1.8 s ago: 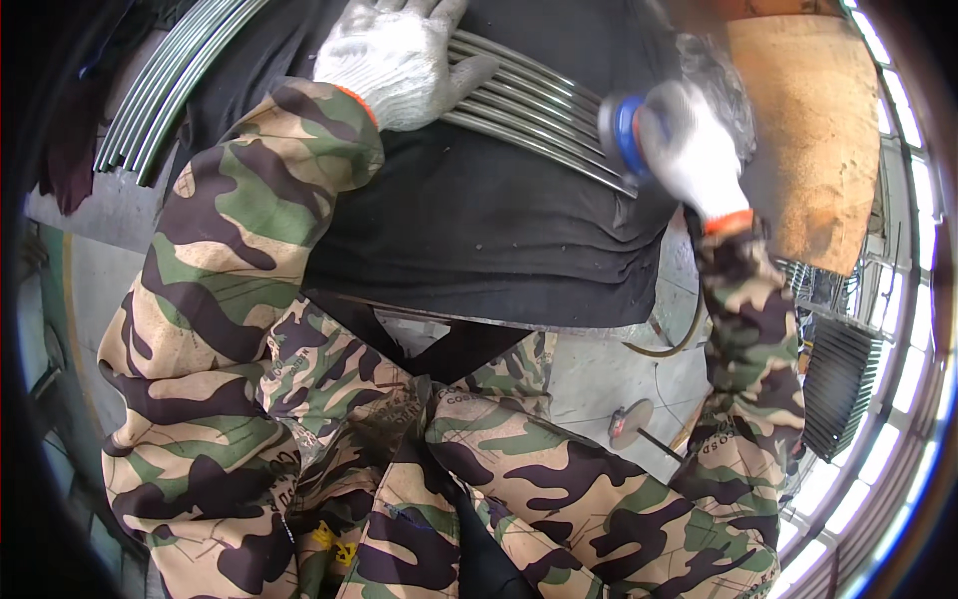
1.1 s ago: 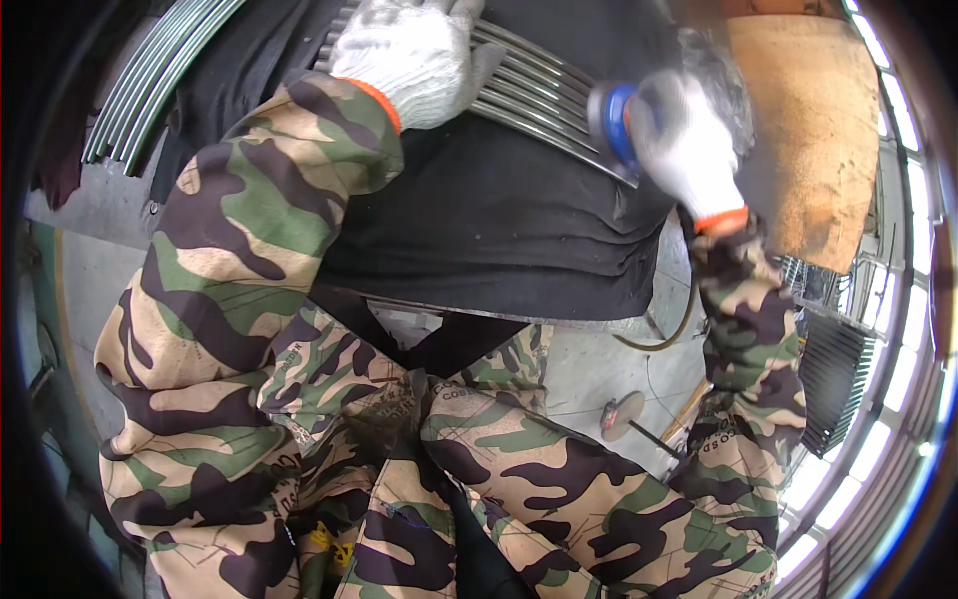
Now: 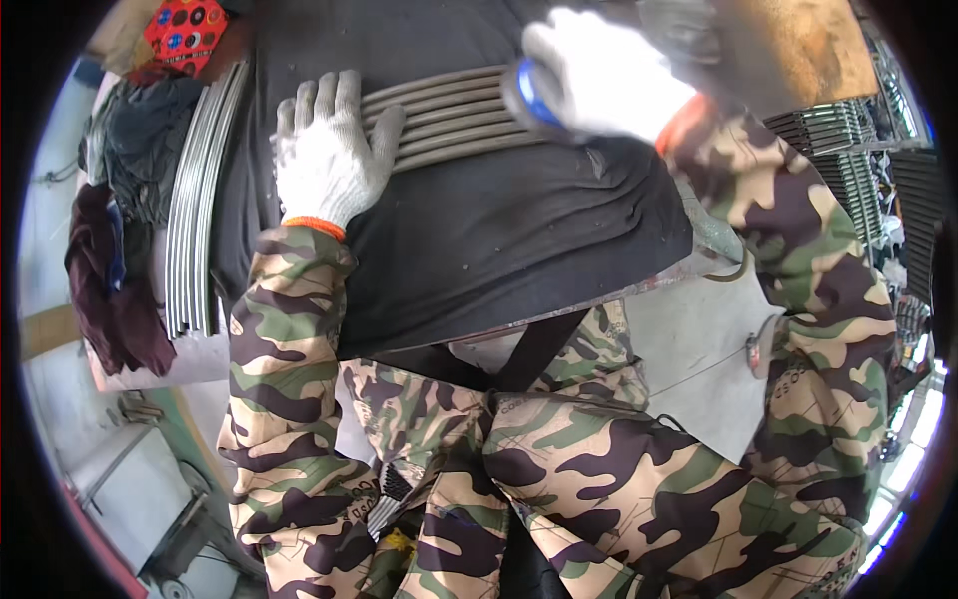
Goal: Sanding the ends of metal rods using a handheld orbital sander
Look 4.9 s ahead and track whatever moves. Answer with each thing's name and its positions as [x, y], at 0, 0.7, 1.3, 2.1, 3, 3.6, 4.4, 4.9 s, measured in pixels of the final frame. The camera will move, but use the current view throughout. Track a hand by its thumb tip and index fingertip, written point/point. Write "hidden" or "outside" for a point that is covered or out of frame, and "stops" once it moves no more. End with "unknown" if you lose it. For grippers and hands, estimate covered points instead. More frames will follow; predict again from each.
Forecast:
blue handheld orbital sander: [539, 93] [535, 99] [533, 91] [512, 79] [504, 114] [466, 89] [499, 133] [478, 78]
bunch of metal rods: [442, 117] [438, 116] [444, 123] [427, 128] [432, 127] [422, 127] [436, 121] [419, 120]
left hand: [389, 107]/[352, 70] [374, 118]/[339, 79] [384, 128]/[356, 94] [384, 135]/[359, 90] [394, 127]/[368, 84] [368, 121]/[350, 90] [380, 107]/[361, 80] [370, 102]/[357, 84]
right hand: [543, 65]/[545, 44] [535, 71]/[541, 54] [518, 57]/[522, 42] [508, 66]/[513, 47] [502, 87]/[502, 69] [451, 77]/[446, 54] [483, 113]/[482, 86] [462, 70]/[465, 44]

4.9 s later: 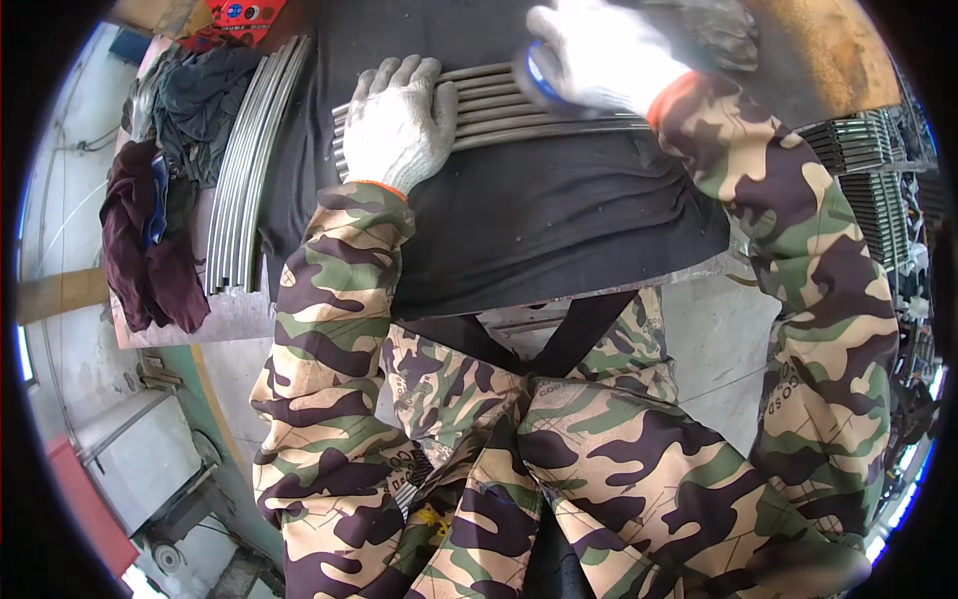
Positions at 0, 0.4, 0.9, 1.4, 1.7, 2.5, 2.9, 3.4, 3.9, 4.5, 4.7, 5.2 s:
blue handheld orbital sander: [548, 72] [524, 81] [497, 97] [515, 71] [548, 70] [589, 111] [591, 95] [559, 90] [571, 67] [567, 90] [587, 92] [567, 61]
bunch of metal rods: [488, 105] [487, 104] [461, 106] [473, 109] [484, 107] [499, 107] [495, 97] [484, 101] [489, 101] [492, 110] stops
left hand: [442, 83]/[429, 64] [434, 77]/[424, 63] [453, 75]/[442, 60] [440, 85]/[431, 72] [420, 88]/[406, 67] [445, 82]/[426, 58] [438, 71]/[420, 47] [419, 73]/[402, 51] [440, 84]/[422, 65] [447, 98]/[432, 72] [444, 101]/[434, 80] [451, 101]/[440, 73]
right hand: [534, 63]/[537, 39] [516, 60]/[534, 45] [524, 75]/[543, 60] [522, 46]/[538, 33] [531, 46]/[548, 31] [593, 84]/[607, 70] [598, 76]/[613, 63] [554, 62]/[568, 49] [575, 47]/[589, 34] [568, 66]/[564, 45] [577, 63]/[577, 42] [563, 42]/[566, 27]

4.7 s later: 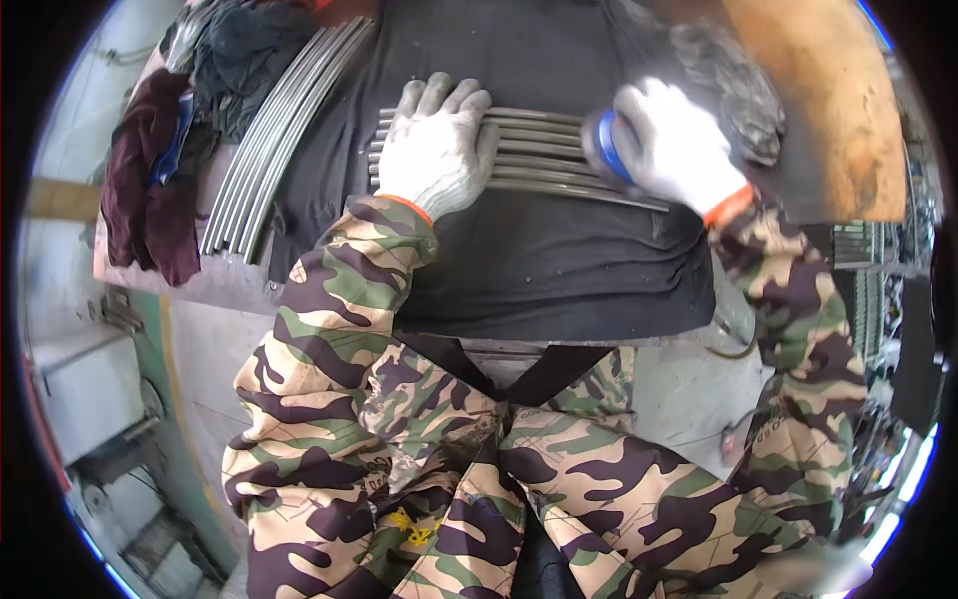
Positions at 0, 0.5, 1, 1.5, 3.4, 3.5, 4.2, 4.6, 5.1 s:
blue handheld orbital sander: [614, 145] [602, 111] [594, 154] [548, 92] [515, 132] [524, 88] [526, 115] [621, 92] [607, 133]
bunch of metal rods: [521, 150] [523, 148] [518, 144] [509, 136] [500, 142] [502, 137] [478, 152] [504, 124] [474, 132]
left hand: [480, 121]/[475, 97] [486, 122]/[482, 92] [454, 115]/[433, 75] [456, 101]/[444, 65] [454, 91]/[438, 54] [449, 89]/[433, 54] [436, 103]/[418, 76] [458, 78]/[436, 49] [445, 85]/[428, 55]
right hand: [612, 116]/[617, 96] [604, 92]/[610, 79] [583, 118]/[586, 103] [541, 63]/[548, 53] [505, 96]/[505, 76] [511, 56]/[519, 41] [509, 74]/[523, 59] [611, 58]/[618, 48] [621, 96]/[627, 87]

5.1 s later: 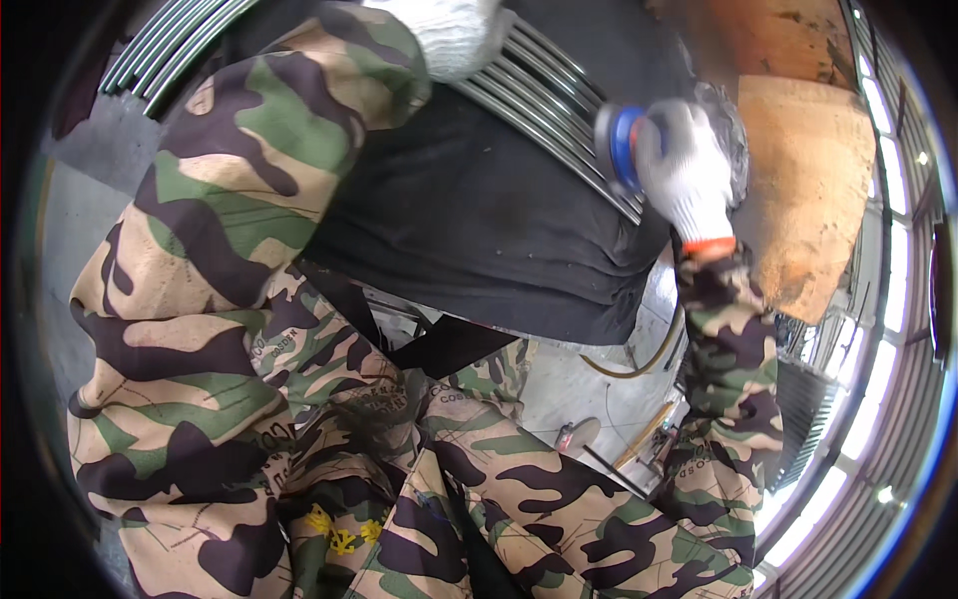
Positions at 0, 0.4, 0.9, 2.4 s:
blue handheld orbital sander: [627, 148] [651, 159] [631, 159] [615, 131]
bunch of metal rods: [512, 78] [547, 102] [548, 118] [536, 107]
left hand: [520, 21]/outside [507, 35]/[530, 10] [492, 48]/[519, 19] [518, 69]/[520, 10]
right hand: [661, 127]/[668, 123] [670, 142]/[678, 136] [657, 144]/[664, 134] [632, 117]/[642, 106]

